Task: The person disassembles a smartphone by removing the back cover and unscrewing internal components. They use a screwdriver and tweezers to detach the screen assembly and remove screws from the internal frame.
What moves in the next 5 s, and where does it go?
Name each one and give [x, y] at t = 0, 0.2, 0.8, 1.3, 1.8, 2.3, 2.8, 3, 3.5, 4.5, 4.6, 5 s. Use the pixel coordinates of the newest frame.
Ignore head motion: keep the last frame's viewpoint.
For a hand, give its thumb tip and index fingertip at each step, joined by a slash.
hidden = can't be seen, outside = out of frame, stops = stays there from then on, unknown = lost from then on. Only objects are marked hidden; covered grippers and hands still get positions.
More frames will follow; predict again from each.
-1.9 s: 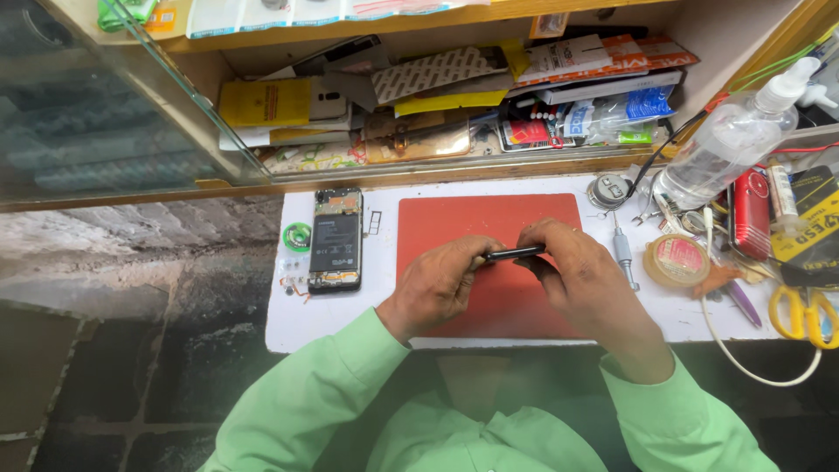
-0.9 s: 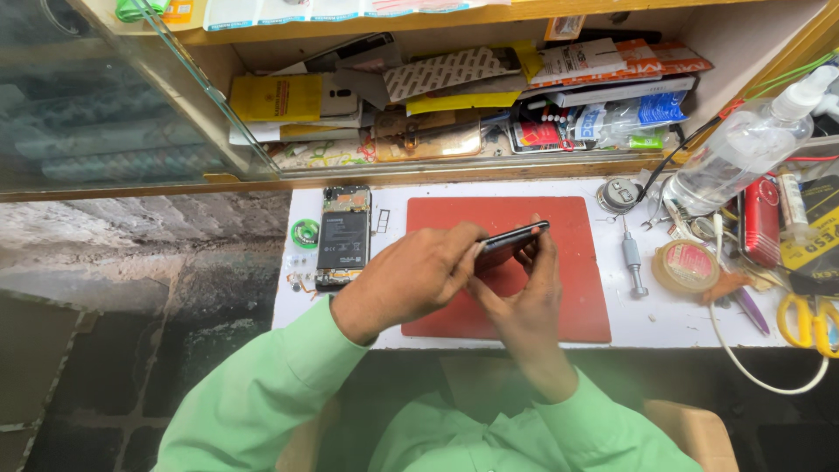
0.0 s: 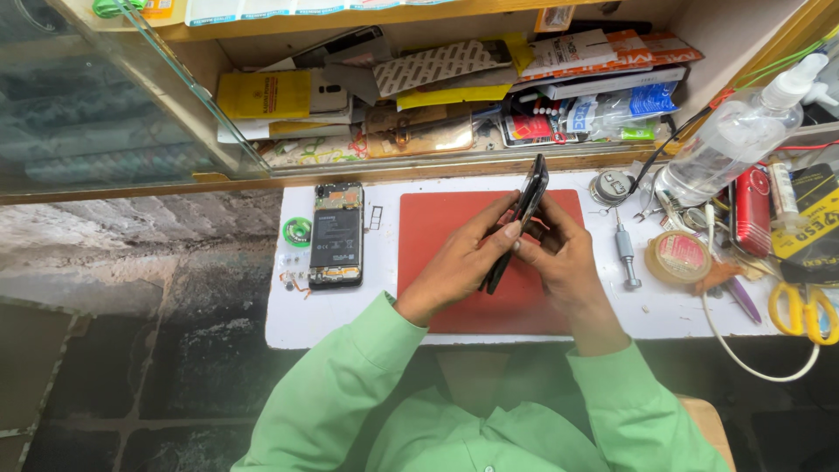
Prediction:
smartphone body with exposed battery: [519, 226] [521, 234] [520, 246] [515, 246] [515, 250] [514, 250] [521, 257] [518, 258] [515, 261] [507, 269] [504, 285] [504, 285]
glossy dark blue phone back cover: [513, 222] [497, 231] [477, 234] [471, 233] [460, 242] [461, 251] [485, 268] [490, 270] [504, 272] [515, 241] [516, 240] [511, 249]
left hand: [513, 227]/[516, 194] [503, 214]/[514, 192] [475, 208]/[494, 208] [475, 235]/[487, 218] [465, 228]/[471, 215] [448, 240]/[444, 213] [488, 253]/[429, 228] [489, 254]/[435, 236] [471, 262]/[447, 239] [462, 248]/[479, 190] [462, 249]/[479, 187] [457, 279]/[462, 202]
right hand: [513, 243]/[520, 192] [528, 240]/[517, 208] [550, 233]/[523, 223] [544, 233]/[526, 224] [536, 234]/[520, 217] [535, 231]/[519, 211] [518, 228]/[503, 218] [507, 232]/[497, 221] [511, 272]/[531, 222] [530, 270]/[532, 233] [530, 269]/[532, 233] [532, 281]/[524, 245]

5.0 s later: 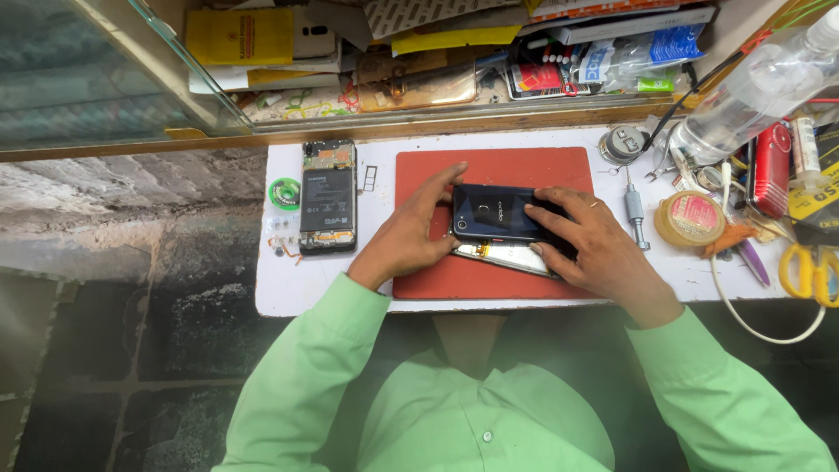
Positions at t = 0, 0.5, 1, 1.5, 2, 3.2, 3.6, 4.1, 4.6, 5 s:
glossy dark blue phone back cover: [515, 215] [516, 219] [519, 219] [515, 227] [507, 229] [498, 221] [492, 223] [490, 217] [489, 216] [490, 225]
grey precision screwdriver: [634, 210] [634, 210] [634, 210] [634, 205] [653, 232] [497, 267] hidden hidden hidden hidden
left hand: [456, 247]/[462, 164] [461, 255]/[468, 205] [464, 256]/[471, 188] [462, 258]/[467, 187] [449, 268]/[470, 227] [437, 253]/[460, 216] [435, 254]/[459, 214] [431, 257]/[454, 216] stops
right hand: [537, 249]/[530, 210] [603, 210]/[625, 188] [639, 228]/[651, 216] [637, 214]/[647, 211] [678, 244]/[681, 233] [525, 270]/[521, 259] [466, 249]/[481, 236] [469, 243]/[485, 236] [467, 240]/[475, 231] [459, 266]/[471, 225]

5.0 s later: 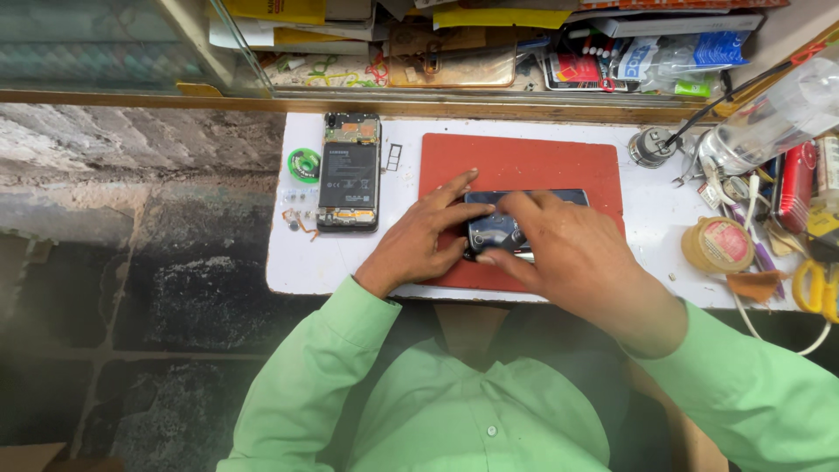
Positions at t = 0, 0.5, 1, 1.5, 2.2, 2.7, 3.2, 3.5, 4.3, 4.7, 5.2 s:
glossy dark blue phone back cover: [524, 214] [529, 219] [530, 213] [527, 223] [528, 214] [529, 216] [530, 216] [529, 217] [533, 224] [581, 238] [581, 238]
grey precision screwdriver: hidden [557, 260] [558, 258] [557, 260] [550, 261] [552, 260] [548, 261] [555, 258] [652, 226] [643, 215] [654, 222]
left hand: [459, 244]/[489, 205] [461, 239]/[490, 203] [461, 246]/[489, 195] [475, 267]/[485, 195] [476, 251]/[482, 189] [476, 251]/[482, 191] [477, 251]/[483, 190] [477, 252]/[485, 192] [481, 262]/[493, 202] [482, 261]/[493, 203] [504, 237]/[507, 198]
right hand: [495, 253]/[511, 212] [554, 270]/[546, 252] [557, 271]/[564, 247] [555, 270]/[564, 247] [547, 269]/[557, 245] [549, 268]/[561, 243] [545, 268]/[556, 245] [555, 267]/[566, 244] [652, 228]/[668, 232] [631, 219]/[649, 229] [662, 162]/[675, 145]

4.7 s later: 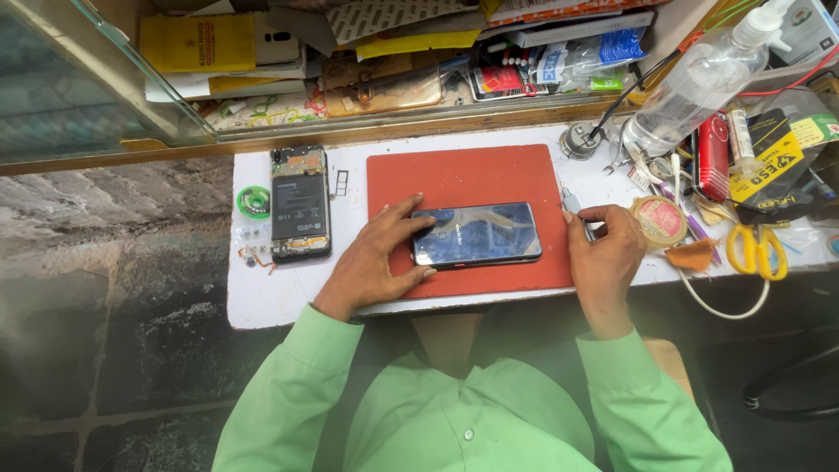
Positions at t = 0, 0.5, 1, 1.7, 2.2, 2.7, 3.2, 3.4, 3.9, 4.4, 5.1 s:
left hand: [429, 276]/[431, 218] [443, 250]/[440, 213] [538, 175]/[559, 152] [551, 156]/[576, 130] [595, 150]/[600, 107] [606, 131]/[605, 122] [600, 120]/[607, 114] [607, 124]/[605, 119] [606, 119]/[606, 120] [612, 115]/[607, 117] [610, 122]/[608, 115]
right hand: [566, 215]/[583, 222] [589, 158]/[598, 141] [578, 152]/[595, 131] [600, 155]/[593, 139] [612, 129]/[610, 120] [622, 125]/[609, 130] [613, 128]/[604, 130] [617, 128]/[606, 127] [626, 130]/[611, 130] [617, 124]/[616, 131] [622, 128]/[619, 127]

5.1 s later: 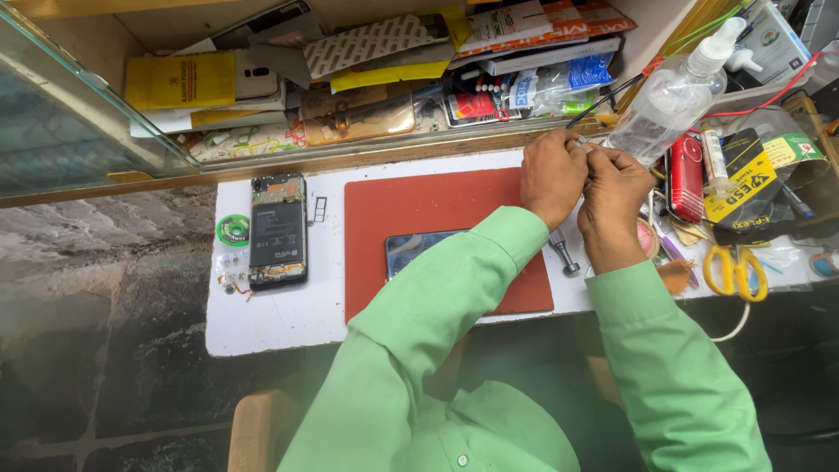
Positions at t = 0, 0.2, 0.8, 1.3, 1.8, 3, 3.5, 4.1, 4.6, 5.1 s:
grey precision screwdriver: [558, 244] [558, 244] [558, 244] [558, 244] [558, 244] [546, 224] [430, 265] [418, 269] [430, 268] [430, 278]
round silver metal motor: hidden hidden [575, 150] [569, 158] [562, 162] [551, 165] stops
small silver magnet: [581, 146] [583, 146] [590, 147] [597, 150] [584, 161] [394, 230] [401, 239] [406, 242] [411, 249] [412, 255]
left hand: [576, 143]/[576, 135] [577, 144]/[575, 142] [559, 152]/[566, 149] [554, 160]/[568, 147] [559, 149]/[563, 145] [378, 226]/[383, 228] [380, 232]/[390, 235] [394, 247]/[387, 245] [399, 255]/[401, 238] [401, 259]/[405, 241]
right hand: [592, 147]/[590, 146] [590, 145]/[591, 152] [601, 142]/[602, 152] [606, 146]/[609, 154] [598, 167]/[598, 167] [544, 228]/[554, 207] [431, 265]/[431, 241] [435, 270]/[427, 248] [451, 270]/[442, 250] [449, 284]/[443, 263]

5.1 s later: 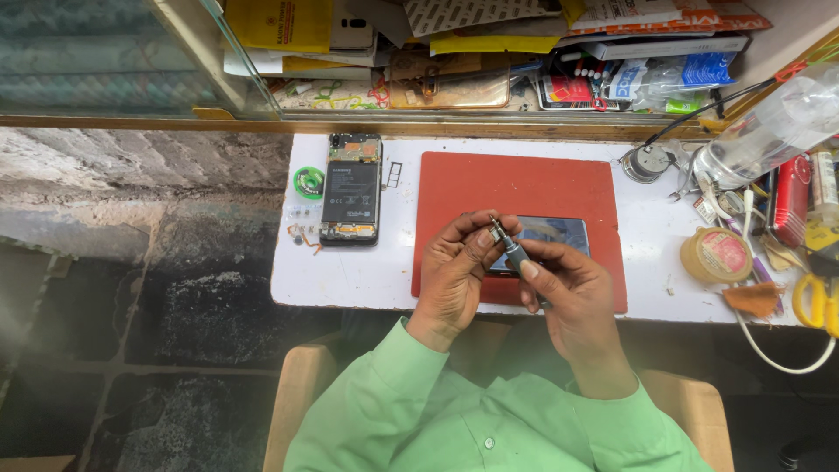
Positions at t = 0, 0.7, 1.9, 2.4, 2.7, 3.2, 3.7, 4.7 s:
glossy dark blue phone back cover: [536, 237] [522, 244] [535, 230] [533, 228] [532, 226] [526, 223] [520, 224] [527, 230]
grey precision screwdriver: [519, 258] [601, 269] [544, 278] [542, 273] [537, 270] [513, 260] [504, 262] [581, 255]
small silver magnet: [497, 232] [551, 257] [508, 263] [506, 269] [503, 267] hidden hidden [537, 245]
left hand: [485, 235]/[491, 218] [471, 288]/[469, 226] [478, 241]/[469, 215] stops
right hand: [529, 268]/[523, 245] [600, 283]/[611, 257] [549, 285]/[555, 275] [538, 280]/[550, 258] [534, 280]/[544, 254] [503, 268]/[510, 241] [489, 267]/[501, 242] [585, 263]/[582, 244]

